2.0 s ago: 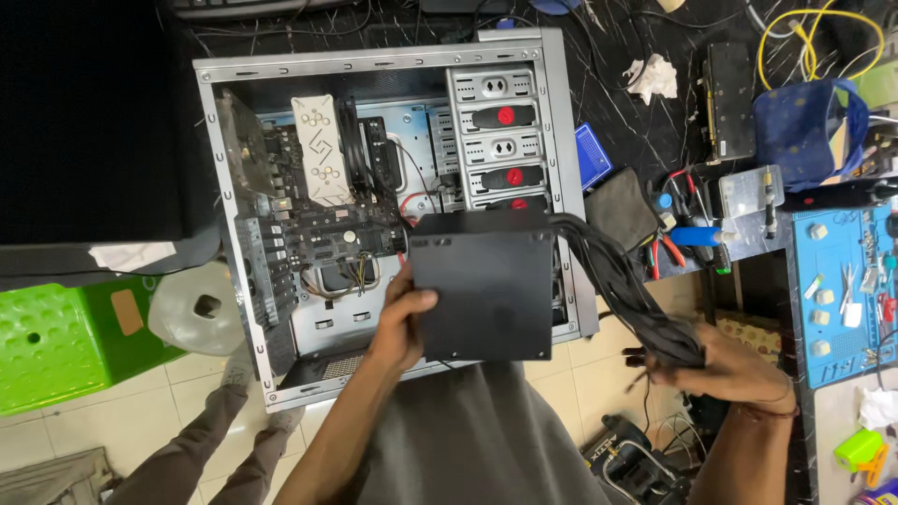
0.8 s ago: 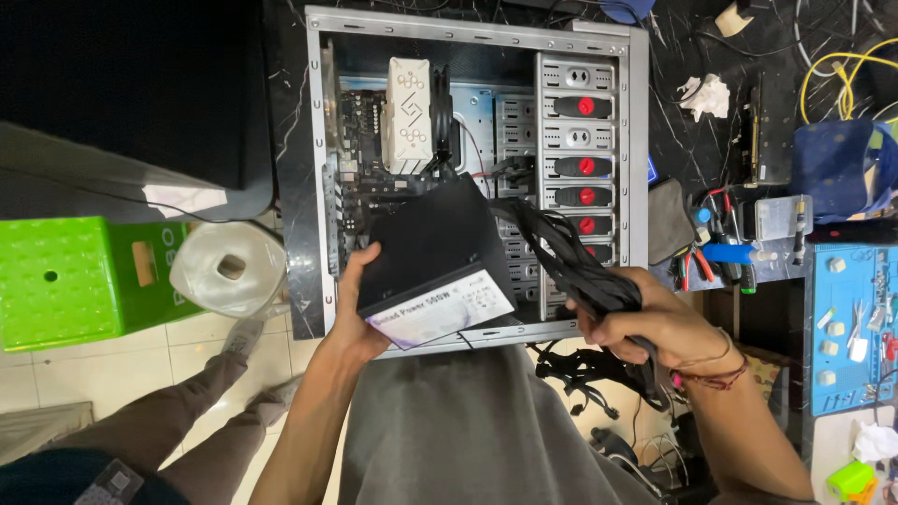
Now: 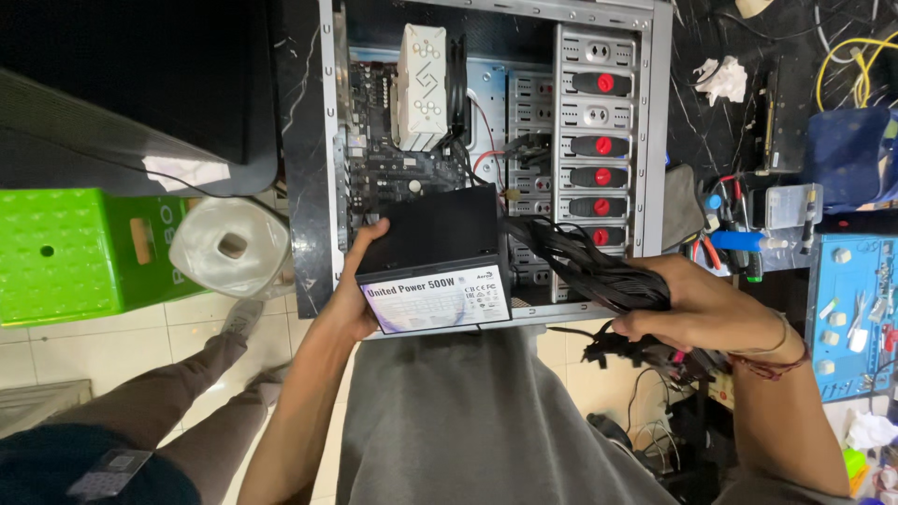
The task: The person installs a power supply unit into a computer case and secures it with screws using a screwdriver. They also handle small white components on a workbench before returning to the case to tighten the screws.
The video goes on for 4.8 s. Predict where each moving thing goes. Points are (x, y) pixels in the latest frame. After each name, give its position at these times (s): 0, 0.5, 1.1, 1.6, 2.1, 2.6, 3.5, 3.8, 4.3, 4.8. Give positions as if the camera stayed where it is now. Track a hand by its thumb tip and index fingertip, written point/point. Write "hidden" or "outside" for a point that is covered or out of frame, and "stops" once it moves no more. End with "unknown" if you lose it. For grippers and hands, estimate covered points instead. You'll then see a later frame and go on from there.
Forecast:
black power supply with cables: (432, 262) (437, 264) (426, 270) (425, 284) (427, 295) (417, 295) (405, 294) (403, 299) stops
left hand: (385, 223)/(410, 253) (418, 256)/(397, 247) (420, 273)/(389, 221) (428, 291)/(379, 259) (422, 306)/(387, 293) (464, 291)/(448, 260) (376, 256)/(369, 237) (342, 238)/(344, 254) (359, 234)/(328, 255) (369, 237)/(332, 255)
right hand: (614, 326)/(622, 324) (574, 339)/(584, 333) (547, 351)/(563, 338) (533, 325)/(555, 311) (498, 312)/(523, 312) (499, 306)/(498, 302) (443, 291)/(443, 262) (436, 295)/(444, 267) (429, 302)/(446, 284) (432, 285)/(445, 280)

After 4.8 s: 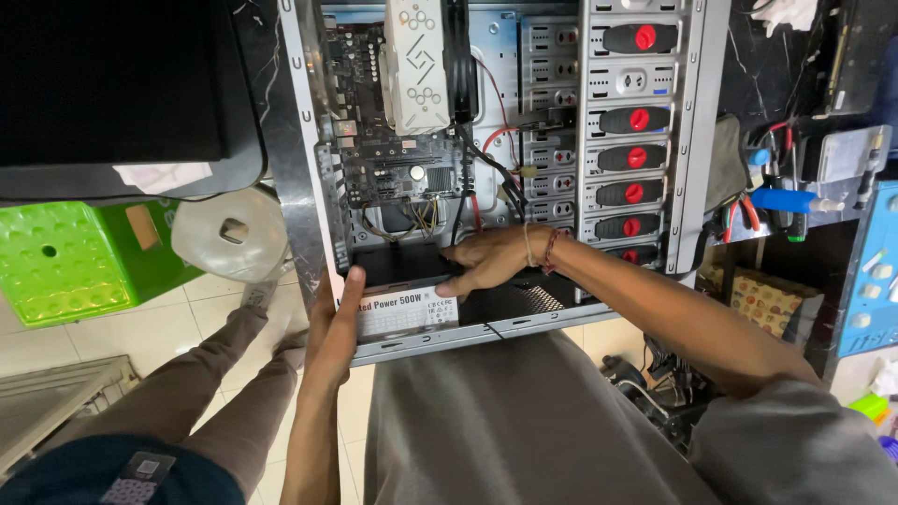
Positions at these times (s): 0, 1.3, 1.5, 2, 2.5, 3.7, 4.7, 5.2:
black power supply with cables: (406, 292) (407, 280) (409, 278) (377, 289) (377, 289) hidden hidden hidden
green-handled screwdriver: (797, 217) (797, 217) (797, 217) (797, 217) (797, 217) (752, 198) (791, 251) (802, 289)
left hand: (366, 248)/(330, 257) (440, 297)/(429, 266) (447, 294)/(438, 264) (489, 248)/(489, 270) (655, 258)/(645, 260) (766, 258)/(763, 268) (795, 249)/(784, 242) (857, 286)/(852, 283)
right hand: (440, 287)/(454, 271) (472, 295)/(451, 255) (473, 297)/(447, 253) (523, 264)/(517, 238) (773, 278)/(762, 261) (736, 225)/(753, 208) (766, 270)/(767, 257) (775, 276)/(770, 283)

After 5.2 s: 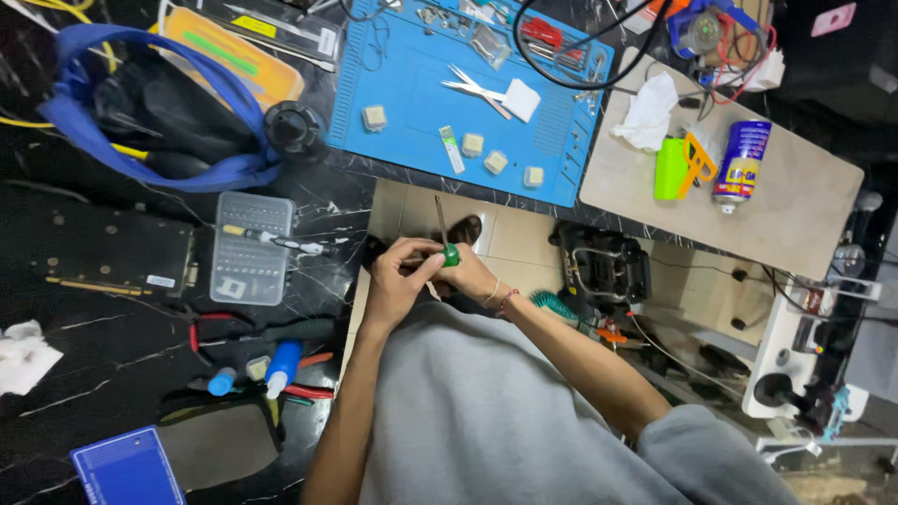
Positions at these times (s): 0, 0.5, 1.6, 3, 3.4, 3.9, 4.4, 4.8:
green-handled screwdriver: (450, 254) (481, 258) (487, 258) (486, 267) (489, 291) (522, 346) (476, 390) (395, 407)
small clear plastic case: (258, 368) (258, 368) (258, 368) (258, 368) (258, 368) (258, 368) (258, 368) (269, 353)
left hand: (444, 255)/(442, 247) (471, 255)/(470, 246) (489, 241)/(485, 232) (484, 261)/(485, 246) (455, 272)/(469, 267) (422, 395)/(449, 352) (376, 405)/(377, 389) (290, 372)/(267, 339)
right hand: (423, 276)/(432, 279) (451, 276)/(464, 283) (460, 276)/(473, 283) (462, 287)/(470, 284) (497, 289)/(472, 292) (533, 324)/(500, 334) (485, 370)/(463, 372) (414, 392)/(397, 389)

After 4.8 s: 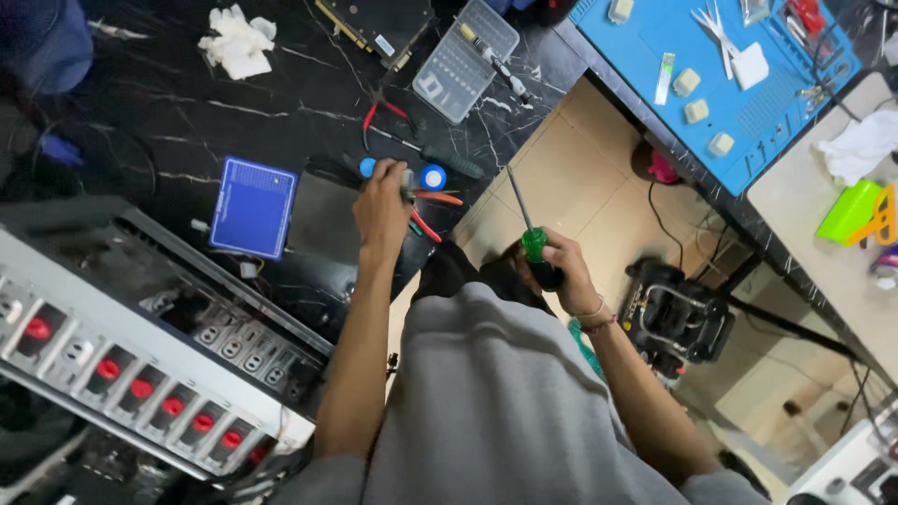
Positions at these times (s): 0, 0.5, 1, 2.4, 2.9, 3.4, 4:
green-handled screwdriver: (533, 243) (510, 228) (558, 219) (704, 171) (710, 191) (728, 209) (717, 178)
small clear plastic case: (404, 178) (399, 164) (493, 152) (693, 146) (690, 144) (697, 151) (707, 162)
left hand: (407, 208)/(406, 168) (414, 174)/(389, 155) (488, 167)/(489, 131) (669, 169)/(675, 139) (679, 175)/(684, 154) (696, 164)/(721, 151) (710, 173)/(740, 147)
right hand: (542, 250)/(517, 249) (517, 236)/(493, 233) (536, 226)/(535, 229) (690, 164)/(690, 161) (696, 183)/(694, 181) (711, 203)/(710, 199) (688, 178)/(686, 160)

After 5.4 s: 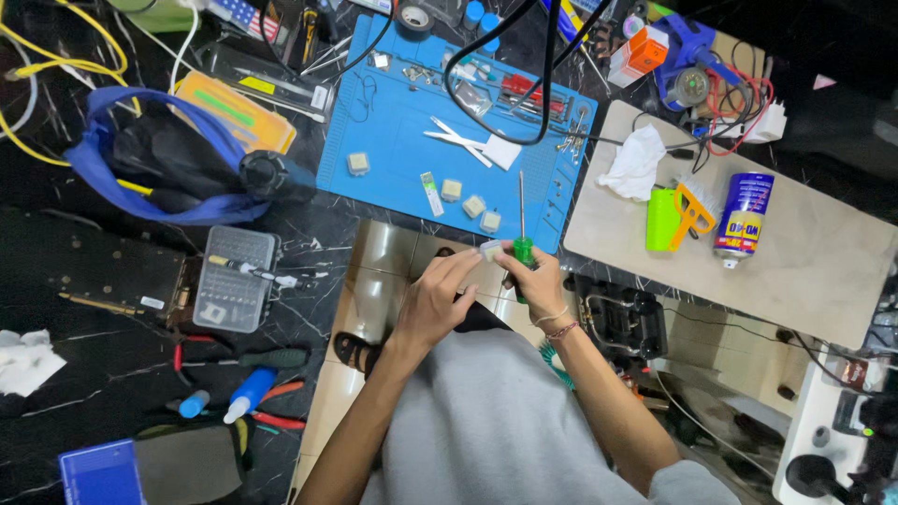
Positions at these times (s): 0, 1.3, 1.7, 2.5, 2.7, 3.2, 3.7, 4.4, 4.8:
green-handled screwdriver: (523, 248) (533, 229) (480, 226) (409, 182) (402, 178) (406, 179) (403, 177) (432, 200) (507, 213)
small clear plastic case: (491, 251) (484, 220) stops
small clear plastic case: (358, 163) (358, 163) (358, 163) (375, 175) (375, 180) (372, 186) (371, 181) (369, 177) (366, 175)
left hand: (473, 283)/(481, 255) (496, 254)/(488, 226) (407, 232)/(395, 211) (383, 187)/(372, 167) (377, 191)/(371, 172) (356, 181)/(353, 167) (365, 176)/(363, 163) (395, 200)/(387, 180) (447, 207)/(458, 187)
right hand: (498, 256)/(504, 246) (517, 235)/(522, 221) (462, 238)/(463, 224) (391, 194)/(394, 188) (381, 194)/(389, 188) (386, 193)/(392, 184) (382, 192)/(389, 182) (413, 216)/(415, 200) (486, 221)/(491, 210)

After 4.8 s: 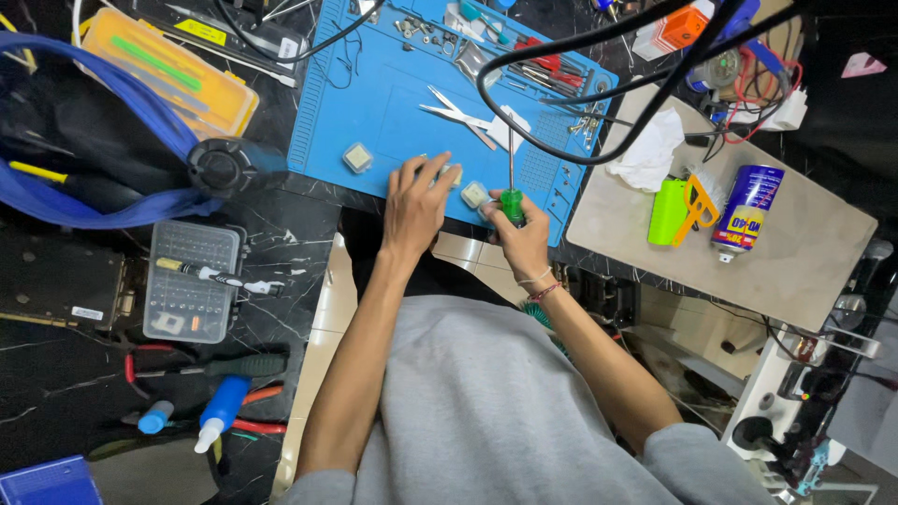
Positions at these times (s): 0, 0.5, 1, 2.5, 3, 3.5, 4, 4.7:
green-handled screwdriver: (511, 202) (494, 188) (486, 185) (472, 215) (391, 352) outside outside outside
small clear plastic case: (452, 174) (470, 184) (458, 186) (432, 228) (342, 379) outside outside outside
left hand: (443, 191)/(458, 171) (463, 202)/(467, 176) (450, 192)/(453, 170) (425, 241)/(427, 236) (299, 446)/(301, 437) outside outside outside
right hand: (488, 210)/(492, 196) (469, 196)/(473, 179) (458, 201)/(458, 182) (444, 242)/(437, 215) (367, 383)/(353, 351) outside outside outside

